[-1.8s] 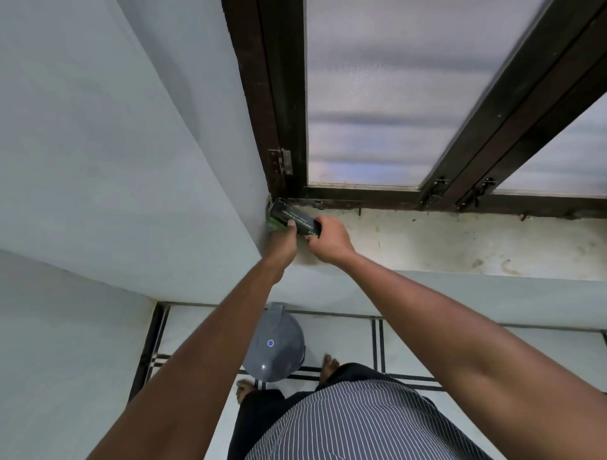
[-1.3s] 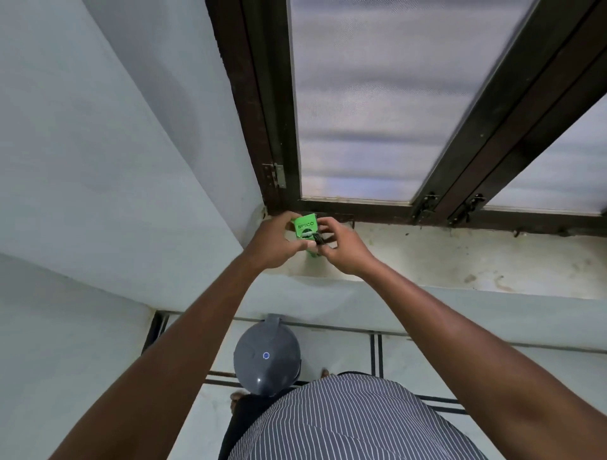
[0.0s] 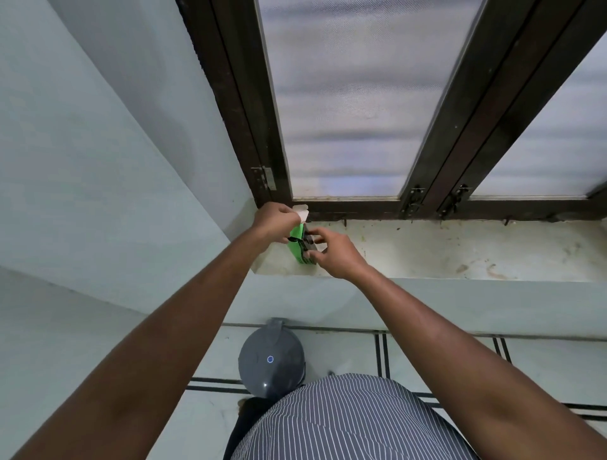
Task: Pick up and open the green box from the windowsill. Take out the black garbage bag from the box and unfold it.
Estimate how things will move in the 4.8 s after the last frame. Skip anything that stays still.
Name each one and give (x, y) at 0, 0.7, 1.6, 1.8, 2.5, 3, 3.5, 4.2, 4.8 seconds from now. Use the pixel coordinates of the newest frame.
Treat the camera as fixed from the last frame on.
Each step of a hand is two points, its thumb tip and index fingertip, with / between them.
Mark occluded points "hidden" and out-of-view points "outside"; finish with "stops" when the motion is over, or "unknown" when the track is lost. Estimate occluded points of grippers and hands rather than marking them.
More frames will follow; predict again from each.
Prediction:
roll of black garbage bags: hidden hidden (308, 233) (305, 235) (307, 232) (289, 195) (303, 214) (298, 226) (293, 233)
left hand: (298, 220)/(298, 218) (295, 234)/(299, 222) (299, 236)/(297, 233) (300, 243)/(293, 237) (305, 230)/(299, 230) (269, 178)/(272, 172) (297, 197)/(286, 191) (302, 212)/(307, 218) (293, 230)/(301, 227)
right hand: (306, 251)/(309, 228) (314, 233)/(321, 218) (314, 248)/(314, 227) (303, 254)/(313, 226) (301, 248)/(309, 227) (294, 248)/(306, 216) (312, 222)/(308, 224) (328, 222)/(322, 231) (320, 221)/(336, 203)

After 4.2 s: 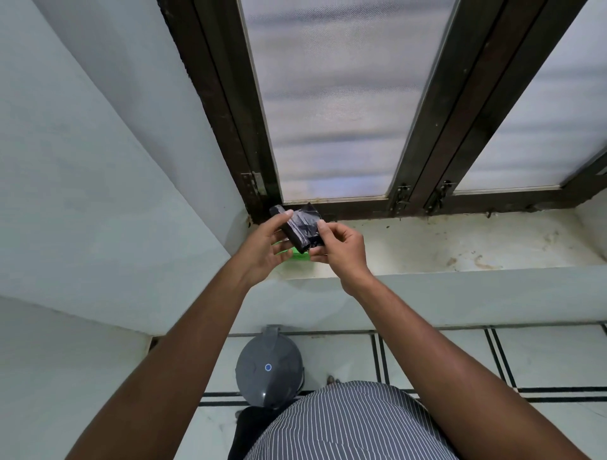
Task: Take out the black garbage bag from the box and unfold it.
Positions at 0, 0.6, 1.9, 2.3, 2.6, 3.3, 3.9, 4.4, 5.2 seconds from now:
roll of black garbage bags: (291, 229) (286, 235) (264, 237) (263, 233) (275, 231) (273, 236) (257, 243) (266, 241) (274, 238)
black garbage bag: hidden (302, 238) (309, 242) (328, 236) (352, 222) (324, 245) (315, 239) (338, 248) (350, 248)
left hand: (294, 214)/(299, 220) (287, 232)/(294, 229) (278, 234)/(284, 232) (274, 235)/(281, 231) (287, 238)/(296, 226) (282, 239)/(291, 224) (267, 235)/(273, 236) (277, 227)/(282, 225) (280, 229)/(286, 230)
right hand: (321, 223)/(315, 232) (313, 222)/(327, 204) (289, 217)/(312, 228) (311, 211)/(324, 202) (286, 205)/(295, 219) (292, 216)/(302, 220) (296, 226)/(309, 227) (290, 233)/(303, 225) (299, 228)/(313, 236)

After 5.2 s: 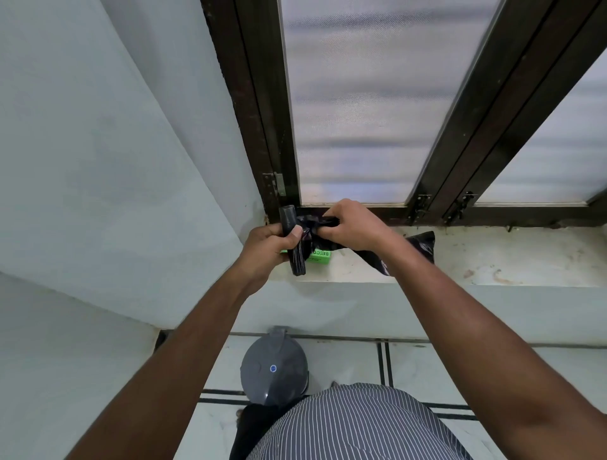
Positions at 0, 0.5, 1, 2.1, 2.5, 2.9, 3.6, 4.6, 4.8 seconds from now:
green and black box: (319, 255) (319, 255) (319, 255) (319, 255) (294, 244) (315, 242) (315, 240) (312, 243) (312, 244)
roll of black garbage bags: (293, 240) (298, 239) (306, 236) (289, 226) (284, 219) (297, 236) hidden hidden hidden
black garbage bag: (370, 254) (409, 233) (411, 253) stops
left hand: (299, 231)/(306, 232) (306, 227)/(311, 227) (307, 231)/(303, 228) (289, 224)/(289, 231) (276, 215)/(285, 230) (294, 233)/(294, 228) (306, 230)/(296, 212) (318, 253)/(305, 236) (319, 255)/(307, 229)
right hand: (318, 231)/(332, 240) (329, 214)/(330, 206) (335, 206)/(329, 243) (310, 226)/(314, 230) (302, 253)/(294, 224) (316, 253)/(312, 222) (304, 252)/(316, 229) (316, 237)/(321, 225) (314, 241)/(323, 227)

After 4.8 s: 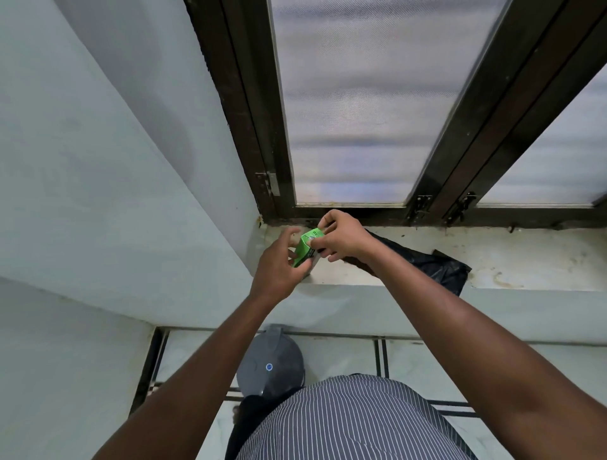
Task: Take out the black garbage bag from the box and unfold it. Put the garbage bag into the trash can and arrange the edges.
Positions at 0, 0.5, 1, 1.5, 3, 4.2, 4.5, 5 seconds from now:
green and black box: (307, 247) (299, 239) (289, 239) stops
black garbage bag: (417, 264) (417, 264) (417, 264) (425, 255) hidden hidden hidden outside
left hand: (314, 259)/(302, 231) (289, 236)/(275, 230) (312, 260)/(317, 261) (394, 286)/(399, 271) outside/(166, 458) (146, 418)/(166, 420) outside (160, 422)/(175, 402)
right hand: (309, 244)/(319, 229) (302, 267)/(322, 235) (322, 254)/(321, 254) (406, 283)/(409, 273) (187, 421)/(186, 432) (289, 412)/(289, 417) (252, 427)/(250, 423) (288, 398)/(297, 393)

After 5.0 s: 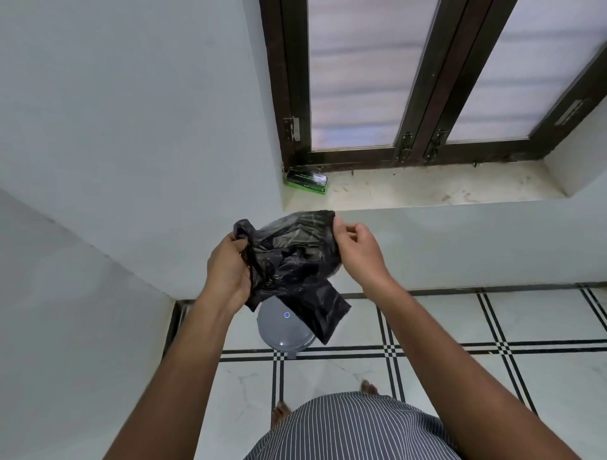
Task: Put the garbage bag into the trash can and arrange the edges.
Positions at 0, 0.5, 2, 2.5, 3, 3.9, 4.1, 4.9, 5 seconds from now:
black garbage bag: (292, 264) (314, 260) (304, 301) (284, 302) (304, 279) (298, 276) (282, 287) (252, 215) (270, 216)
left hand: (249, 248)/(258, 233) (280, 259)/(270, 267) (276, 271)/(258, 249) (270, 248)/(278, 246) (219, 276)/(219, 284) (233, 269)/(232, 273) (211, 263)/(207, 277) (167, 221)/(166, 200) (204, 244)/(203, 240)
right hand: (334, 214)/(335, 231) (359, 200)/(349, 225) (336, 205)/(333, 226) (281, 259)/(287, 217) (366, 242)/(374, 246) (348, 290)/(341, 300) (357, 246)/(351, 251) (337, 206)/(336, 188) (317, 246)/(322, 246)

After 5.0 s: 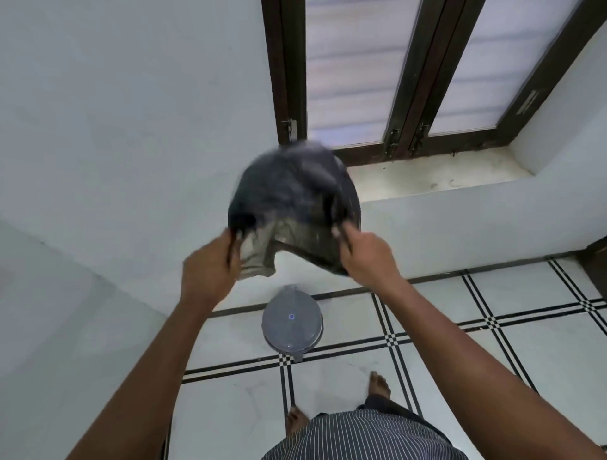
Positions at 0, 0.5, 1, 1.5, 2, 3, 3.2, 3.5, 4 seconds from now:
black garbage bag: (294, 207) (296, 326) (333, 294) (342, 209) (340, 314) (308, 314) (299, 315) (295, 315) (289, 325)
left hand: (232, 240)/(229, 238) (254, 266)/(262, 279) (235, 309)/(228, 309) (221, 193)/(215, 178) (253, 298)/(255, 298) (281, 324)/(279, 325) (273, 326)/(276, 330) (273, 327)/(278, 336) (266, 337)/(271, 343)
right hand: (339, 232)/(342, 232) (336, 299)/(350, 286) (392, 262)/(384, 259) (441, 160)/(439, 111) (394, 278)/(393, 285) (334, 286)/(323, 287) (324, 292)/(313, 292) (313, 296)/(305, 300) (299, 304)/(296, 310)

